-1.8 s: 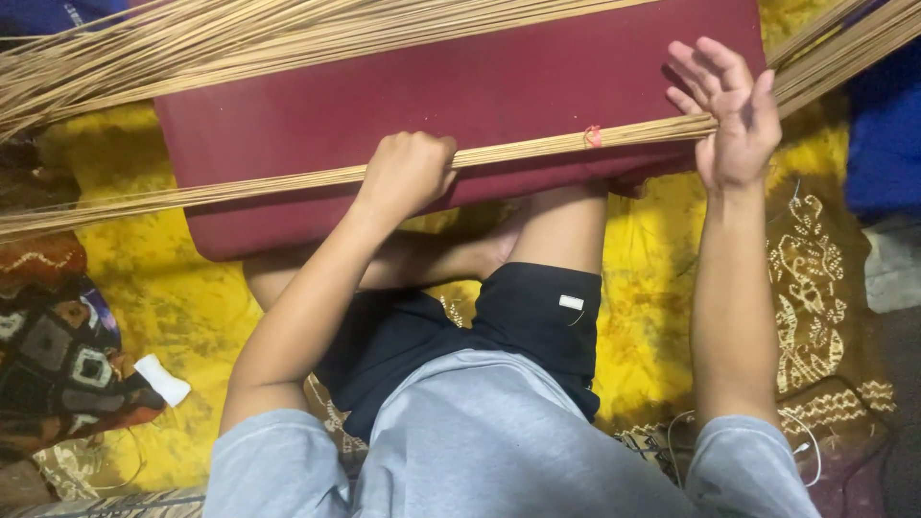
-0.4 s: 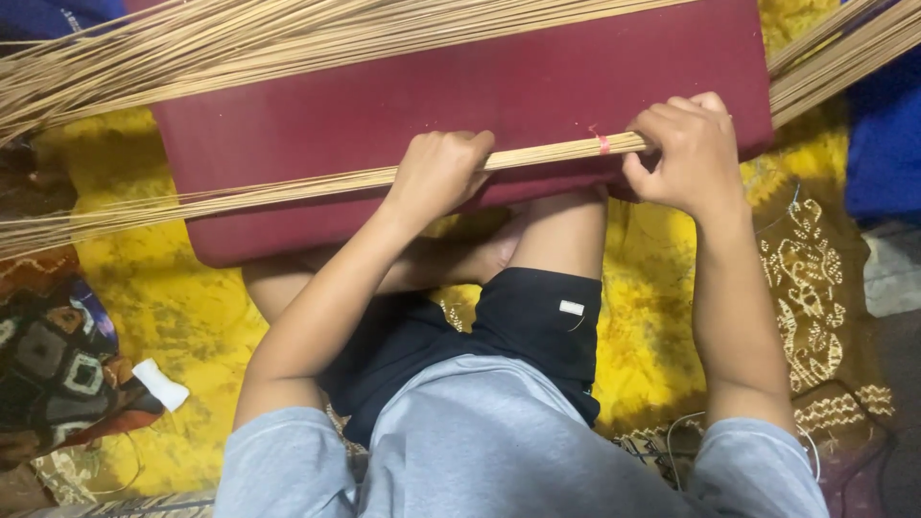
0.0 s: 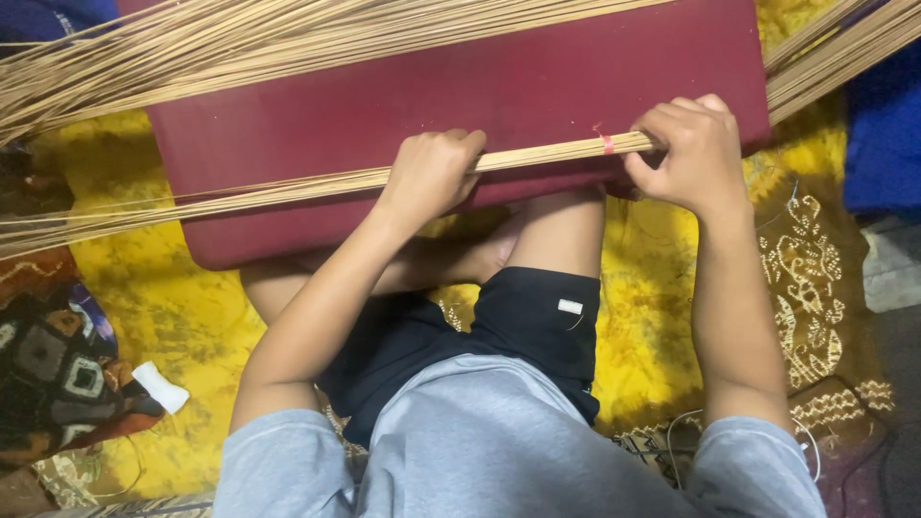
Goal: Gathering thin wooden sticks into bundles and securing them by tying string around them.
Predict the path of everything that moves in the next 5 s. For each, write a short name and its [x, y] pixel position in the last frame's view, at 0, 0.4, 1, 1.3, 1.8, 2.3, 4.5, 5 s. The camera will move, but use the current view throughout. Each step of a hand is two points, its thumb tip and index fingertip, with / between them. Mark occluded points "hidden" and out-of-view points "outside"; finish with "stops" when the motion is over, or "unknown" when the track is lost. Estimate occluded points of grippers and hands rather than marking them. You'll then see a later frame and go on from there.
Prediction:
stick bundle tied with pink string: [360, 180] [369, 184] [360, 192] [360, 186] [359, 188] [397, 188] [900, 18] [857, 17]
left hand: [465, 162]/[460, 162] [413, 180]/[411, 176] [418, 191]/[410, 182] [424, 179]/[413, 175] [422, 181]/[409, 174] [442, 190]/[446, 179] outside unknown
right hand: [637, 151]/[644, 142] [662, 150]/[666, 142] [654, 150]/[655, 136] [654, 140]/[654, 131] [650, 146]/[640, 106] [561, 180]/[557, 160] [840, 94]/[868, 56] [833, 72]/[868, 43]

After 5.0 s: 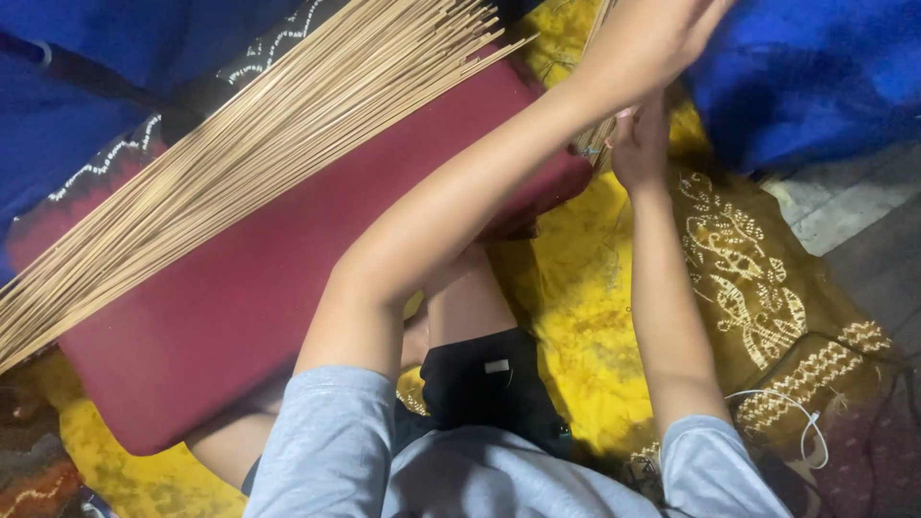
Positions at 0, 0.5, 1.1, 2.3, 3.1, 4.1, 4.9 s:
right hand: [626, 99]/[645, 64] [643, 96]/[648, 94] [646, 91]/[678, 65] [274, 183]/[262, 179] [281, 170]/[268, 168] [260, 181]/[260, 176] [260, 174]/[262, 175]

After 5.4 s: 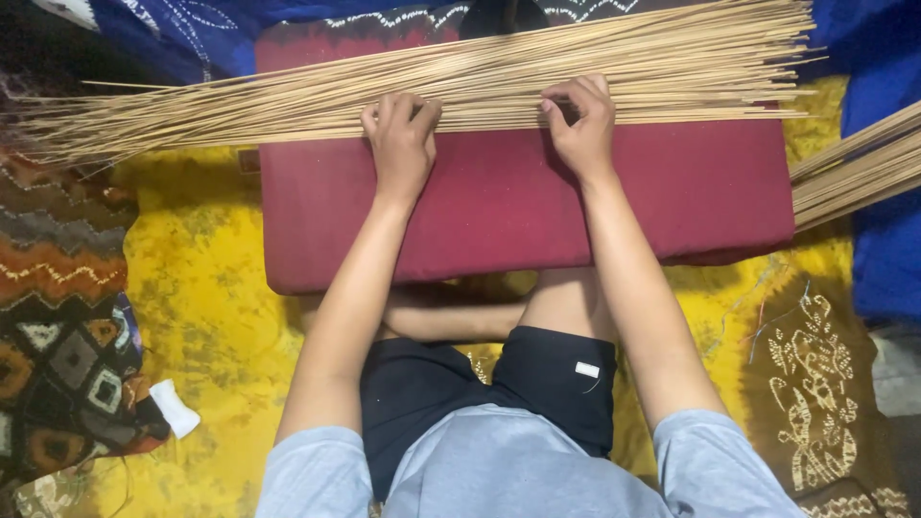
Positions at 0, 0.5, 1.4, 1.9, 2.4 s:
single thin wooden stick: hidden hidden hidden [409, 136] [399, 185]
left hand: [422, 114]/[440, 111] [421, 115]/[439, 112] [414, 119]/[436, 115] [411, 141]/[438, 125] [411, 198]/[436, 181]
right hand: [542, 96]/[542, 100] [547, 93]/[543, 101] [552, 102]/[550, 104] [571, 119]/[567, 117] [568, 185]/[571, 179]

